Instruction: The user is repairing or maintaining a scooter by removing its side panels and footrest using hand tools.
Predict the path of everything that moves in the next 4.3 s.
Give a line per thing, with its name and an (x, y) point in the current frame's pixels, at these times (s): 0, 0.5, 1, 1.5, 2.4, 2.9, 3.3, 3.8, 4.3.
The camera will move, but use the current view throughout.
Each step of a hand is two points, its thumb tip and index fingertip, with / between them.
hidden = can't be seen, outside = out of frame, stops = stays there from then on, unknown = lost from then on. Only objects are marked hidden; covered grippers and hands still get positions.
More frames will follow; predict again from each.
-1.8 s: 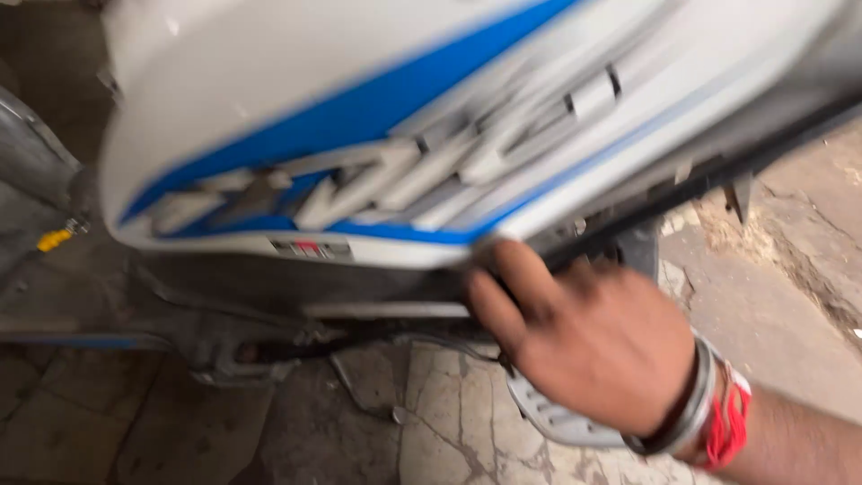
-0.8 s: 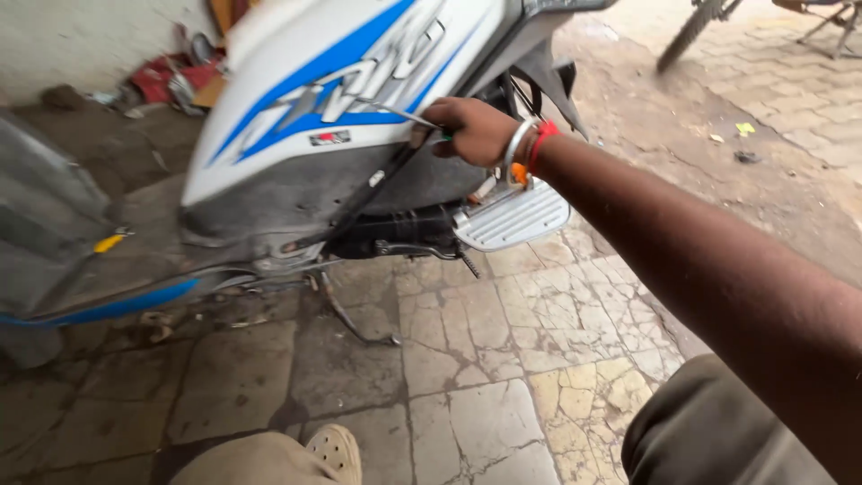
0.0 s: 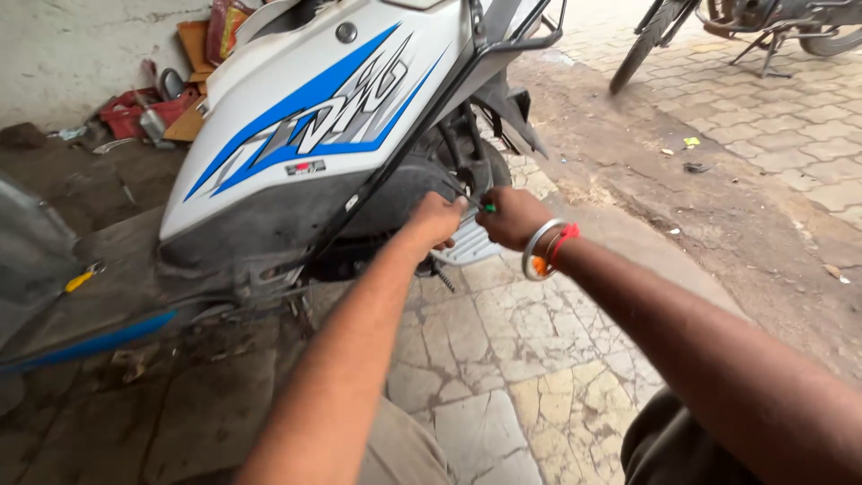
left hand: (468, 198)/(461, 222) (465, 179)/(463, 175) (464, 189)/(450, 174) (466, 182)/(447, 165) (468, 184)/(452, 165) (468, 183)/(450, 167) (467, 179)/(451, 162) (470, 179)/(449, 168) (465, 175)/(447, 168)
right hand: (478, 218)/(487, 218) (470, 214)/(469, 205) (480, 206)/(472, 201) (484, 200)/(475, 193) (485, 204)/(475, 197) (479, 200)/(471, 191) (476, 195)/(469, 197) (483, 205)/(479, 198) (476, 205)/(485, 197)

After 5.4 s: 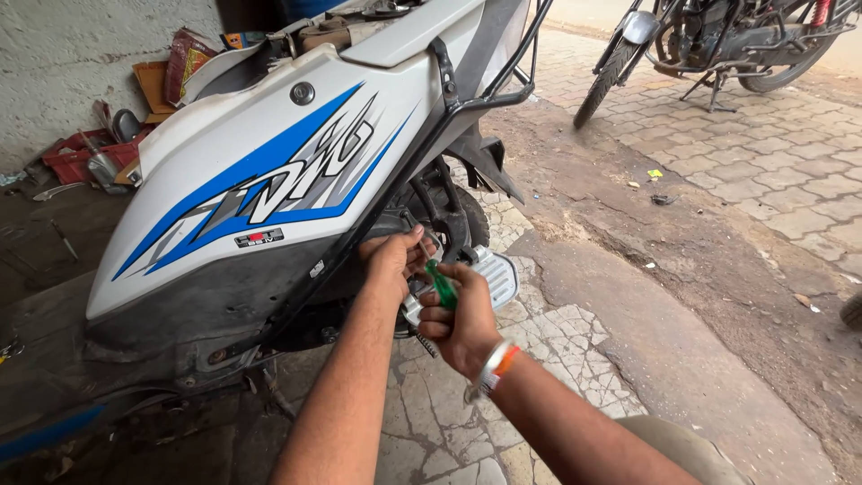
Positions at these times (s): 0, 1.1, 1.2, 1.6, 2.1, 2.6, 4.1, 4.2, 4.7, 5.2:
right hand: (431, 279)/(441, 261) (431, 274)/(428, 280) (440, 272)/(425, 282) (430, 285)/(430, 281) (435, 277)/(438, 271) (455, 265)/(444, 276) (425, 275)/(441, 260) (424, 279)/(435, 271) (426, 276)/(443, 267) (426, 274)/(439, 273)

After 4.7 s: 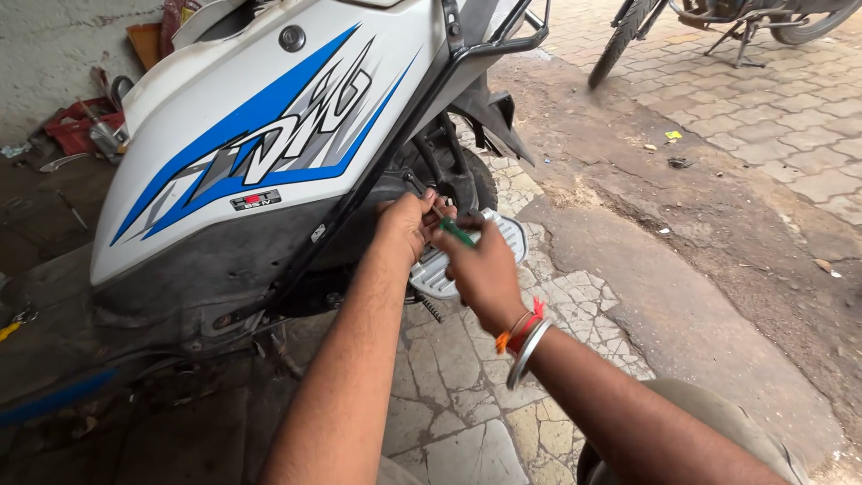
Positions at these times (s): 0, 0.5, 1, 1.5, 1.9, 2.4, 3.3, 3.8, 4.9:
green-handled screwdriver: (448, 226) (443, 226) (450, 233) (454, 232) (455, 238) (475, 238) (508, 237) (485, 294) (493, 301)
silver folding footrest: (469, 256) (469, 256) (469, 256) (469, 256) (469, 256) (469, 256) (466, 220) (457, 237) (471, 255)
left hand: (434, 193)/(435, 196) (434, 195)/(430, 197) (432, 193)/(433, 195) (417, 195)/(404, 175) (416, 186)/(399, 172) (430, 188)/(413, 186) (451, 238)/(428, 221) (446, 260)/(429, 248) (446, 244)/(459, 230)
right hand: (439, 235)/(458, 226) (439, 233)/(453, 233) (446, 224)/(453, 230) (452, 220)/(451, 235) (458, 227)/(445, 241) (500, 215)/(497, 216) (518, 216)/(499, 218) (479, 291)/(480, 293) (497, 298)/(496, 289)

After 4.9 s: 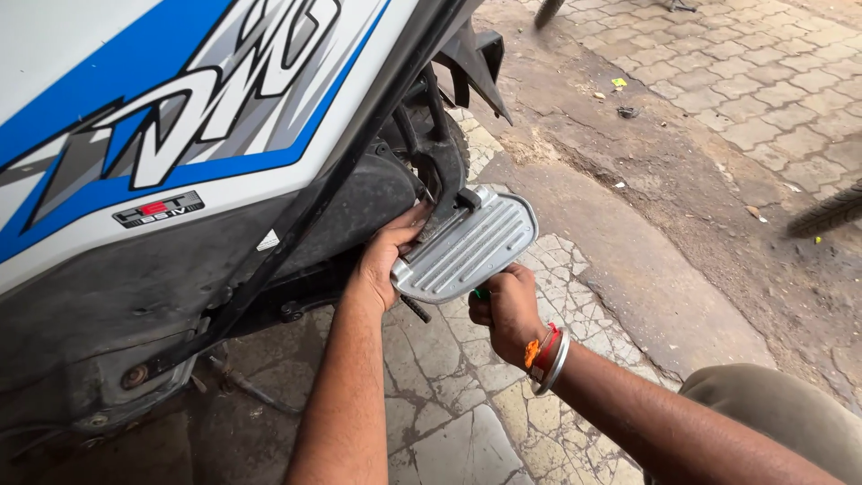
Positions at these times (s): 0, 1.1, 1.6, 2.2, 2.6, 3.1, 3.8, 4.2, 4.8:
green-handled screwdriver: (480, 292) (472, 292) (479, 281) (488, 278) (493, 275) (481, 287) (472, 268) (469, 263) (472, 259)
left hand: (421, 221)/(435, 203) (416, 221)/(427, 202) (410, 215)/(420, 194) (443, 243)/(412, 241) (452, 282)/(418, 266) (444, 271)/(415, 267) (442, 269)/(414, 268) stops
right hand: (484, 288)/(485, 279) (472, 290)/(471, 284) (474, 270)/(475, 272) (468, 289)/(479, 291) (490, 261)/(490, 256) (471, 266)/(464, 266) (465, 273)/(465, 242) (462, 268)/(452, 256) (467, 261)/(474, 262)

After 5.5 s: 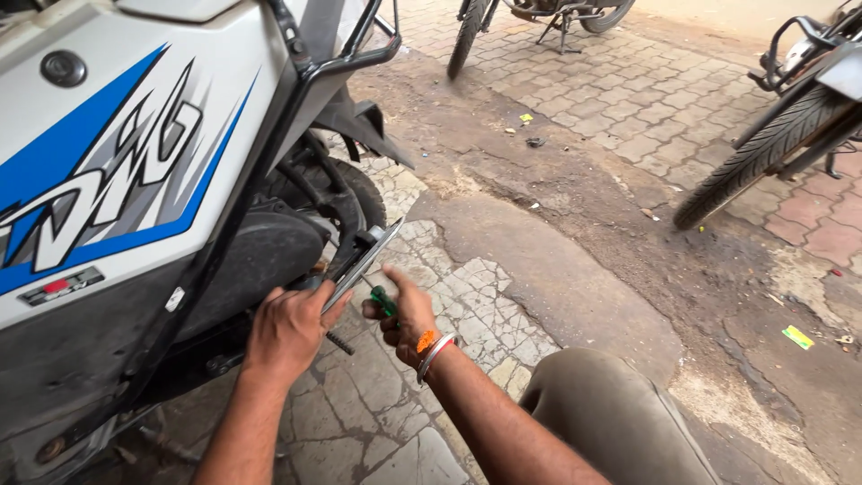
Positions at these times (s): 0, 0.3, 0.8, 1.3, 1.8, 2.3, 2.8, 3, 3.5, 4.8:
green-handled screwdriver: (381, 298) (383, 286) (371, 284) (380, 303) (381, 303) (382, 310) (384, 312) (387, 308) (389, 311) (399, 310)
left hand: (344, 299)/(324, 303) (345, 300)/(325, 304) (347, 300)/(327, 302) (347, 300)/(324, 306) (348, 300)/(325, 308) (348, 300)/(325, 308) (348, 303)/(324, 309) (348, 303)/(325, 310) (356, 313)/(329, 308) (335, 235)/(362, 233)
right hand: (385, 266)/(380, 295) (369, 287)/(379, 287) (369, 286)/(375, 284) (373, 283)/(373, 298) (375, 286)/(372, 299) (369, 292)/(376, 303) (368, 295)/(380, 293) (376, 290)/(373, 301) (379, 293)/(378, 298) (396, 292)/(401, 284)

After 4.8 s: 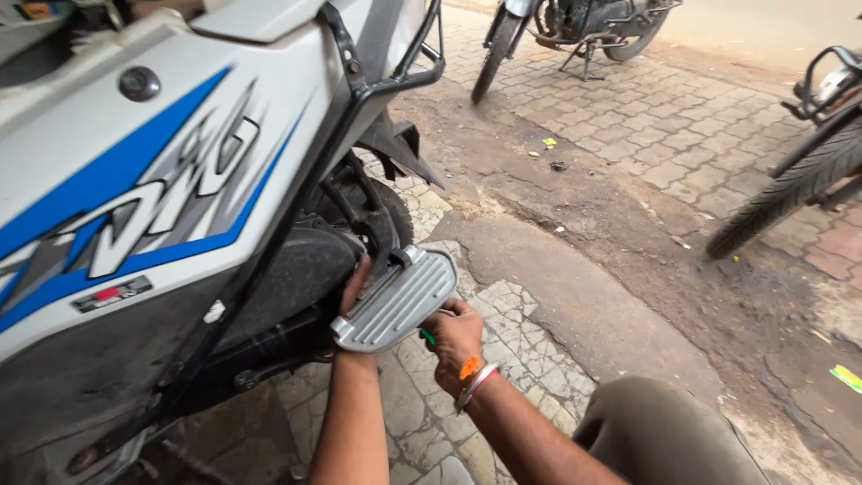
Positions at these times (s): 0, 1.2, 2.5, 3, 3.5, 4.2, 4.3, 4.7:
green-handled screwdriver: (427, 335) (420, 338) hidden hidden hidden (306, 305) (301, 309) (267, 327)
left hand: (361, 256)/(388, 254) (360, 249)/(394, 254) (335, 234)/(364, 228) (352, 250)/(377, 244) (432, 329)/(441, 342) outside outside outside
right hand: (424, 317)/(429, 308) (417, 327)/(408, 324) unknown

